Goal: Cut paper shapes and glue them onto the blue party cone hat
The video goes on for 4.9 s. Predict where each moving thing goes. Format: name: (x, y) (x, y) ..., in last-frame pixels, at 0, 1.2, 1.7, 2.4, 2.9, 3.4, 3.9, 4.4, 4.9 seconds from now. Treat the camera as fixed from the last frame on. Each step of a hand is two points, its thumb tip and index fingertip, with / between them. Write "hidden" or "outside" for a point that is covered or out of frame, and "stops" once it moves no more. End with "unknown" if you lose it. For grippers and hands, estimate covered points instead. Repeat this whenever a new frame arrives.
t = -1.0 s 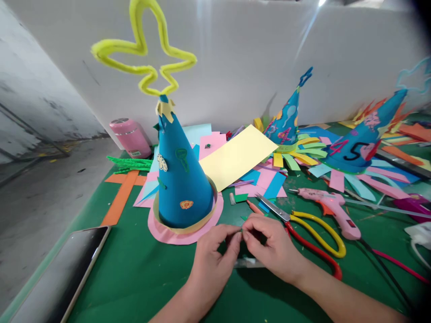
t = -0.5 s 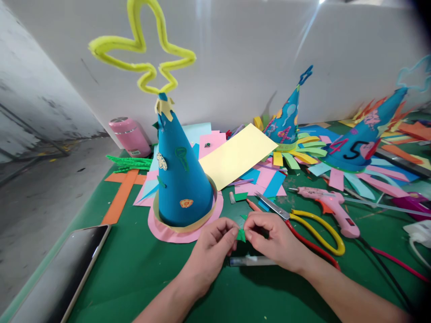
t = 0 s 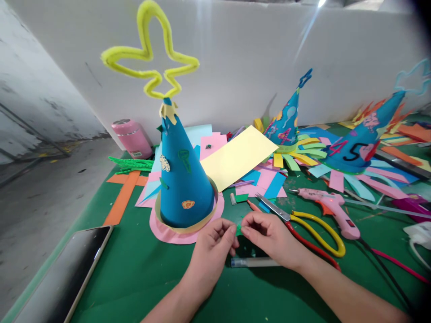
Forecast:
left hand: (238, 227)/(238, 237) (231, 241)/(234, 246) (229, 237)/(230, 245) (230, 234)/(229, 242) (240, 229)/(240, 238) (241, 230)/(236, 237) (236, 235)/(238, 240) (230, 234)/(236, 230) (240, 231)/(236, 239)

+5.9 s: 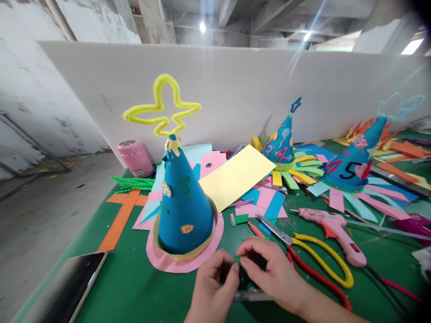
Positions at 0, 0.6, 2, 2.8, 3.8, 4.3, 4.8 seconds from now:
left hand: (237, 264)/(237, 277) (238, 263)/(236, 277) (248, 263)/(244, 272) (242, 257)/(246, 267) (243, 264)/(243, 277) (244, 273)/(243, 284) (238, 255)/(240, 269)
right hand: (244, 261)/(240, 264) (245, 261)/(239, 263) (246, 254)/(248, 265) (247, 248)/(249, 260) (245, 261)/(246, 268) (245, 266)/(247, 275) (261, 222)/(256, 221)

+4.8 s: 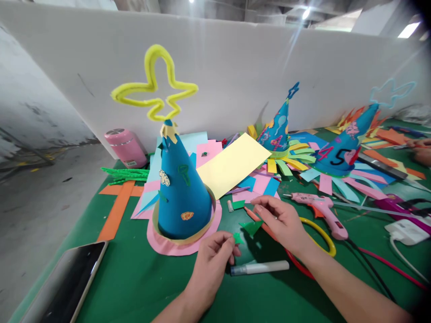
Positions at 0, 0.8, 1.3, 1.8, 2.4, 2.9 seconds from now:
small green paper cutout: (238, 238) (237, 237) (238, 242) (239, 247) hidden hidden
green paper rectangle: (238, 205) (238, 205) (238, 205) (238, 201) (243, 217) (240, 240)
left hand: (237, 237)/(238, 248) (234, 236)/(239, 254) (237, 248)/(238, 255) (232, 248)/(239, 248) (233, 239)/(238, 239) (242, 242)/(236, 250)
right hand: (258, 207)/(252, 206) (244, 208)/(232, 197) (242, 205)/(231, 196) (236, 203)/(236, 196) (245, 211)/(246, 214) (242, 237)/(235, 236)

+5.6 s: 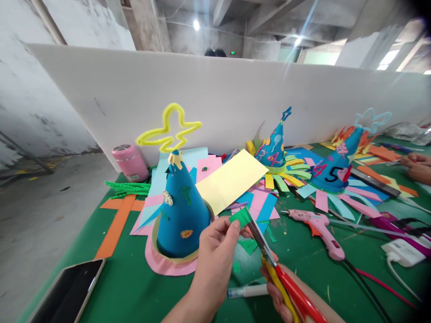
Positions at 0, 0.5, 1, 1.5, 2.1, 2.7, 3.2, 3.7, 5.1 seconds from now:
green paper rectangle: (240, 218) (243, 221) (244, 222) (253, 229) (271, 245) (270, 251) (265, 246) (261, 243) (241, 222)
scissors with red and yellow handles: (271, 262) (272, 263) (274, 265) (289, 259) (292, 218) (283, 218) (281, 224) (281, 224) (291, 262)
left hand: (240, 221)/(244, 236) (241, 224)/(246, 239) (243, 224)/(251, 239) (253, 230)/(261, 249) (264, 240)/(278, 268) (271, 252)/(269, 262) (268, 243)/(261, 253) (265, 240)/(260, 250) (243, 222)/(240, 234)
right hand: (275, 274)/(265, 274) (269, 286)/(264, 281) (299, 306)/(271, 292) (296, 297)/(277, 273) (274, 243)/(281, 225) (269, 242)/(271, 223) (269, 250)/(272, 229) (270, 248)/(273, 228) (286, 290)/(284, 262)

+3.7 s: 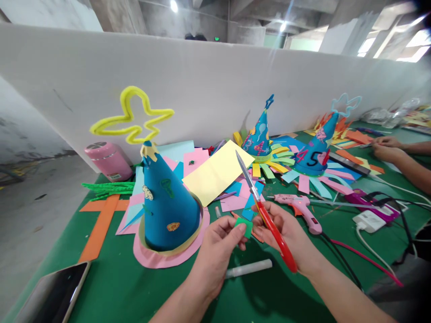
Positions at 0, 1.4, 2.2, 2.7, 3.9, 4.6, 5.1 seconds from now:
green paper rectangle: (244, 228) (225, 210) (234, 230) stops
scissors with red and yellow handles: (261, 208) (272, 241) (269, 239) (263, 237) (267, 231) (264, 220) (265, 218)
left hand: (247, 224)/(243, 234) (226, 210)/(224, 221) (236, 224)/(228, 241) (234, 230)/(232, 246) (231, 226)/(227, 239) (238, 227)/(234, 233) (232, 251)/(226, 253)
right hand: (251, 231)/(255, 213) (268, 266)/(267, 242) (268, 253)/(267, 242) (260, 248)/(258, 238) (264, 240)/(262, 230) (261, 232)/(263, 218) (264, 235)/(264, 219)

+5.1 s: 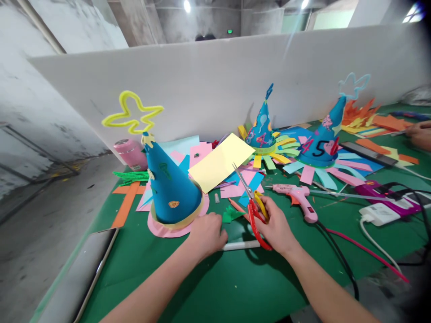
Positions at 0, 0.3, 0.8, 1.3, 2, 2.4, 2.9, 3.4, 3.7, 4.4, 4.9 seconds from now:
small green paper cutout: hidden hidden (232, 217) (227, 198) (231, 201) (232, 201) (222, 190) (214, 186) (218, 190) (219, 192) (221, 197)
scissors with red and yellow handles: (253, 203) (252, 205) (254, 197) (241, 186) (245, 188) (244, 191) (252, 197) (260, 223) (259, 225) (256, 224) (262, 226)
left hand: (223, 230)/(220, 232) (217, 235)/(221, 237) (233, 211)/(232, 217) (224, 191)/(228, 202) (226, 207)/(230, 203) (235, 207)/(232, 211) (224, 190)/(223, 197) (216, 188)/(216, 194) (220, 192)/(220, 198) (222, 194)/(219, 202) (225, 197)/(221, 208)
right hand: (251, 217)/(253, 203) (251, 218)/(253, 204) (241, 213)/(248, 199) (228, 197)/(236, 187) (230, 202)/(241, 190) (230, 207)/(239, 191) (243, 204)/(246, 197) (260, 237)/(258, 219) (259, 239)/(259, 221) (262, 238)/(256, 225) (276, 236)/(263, 229)

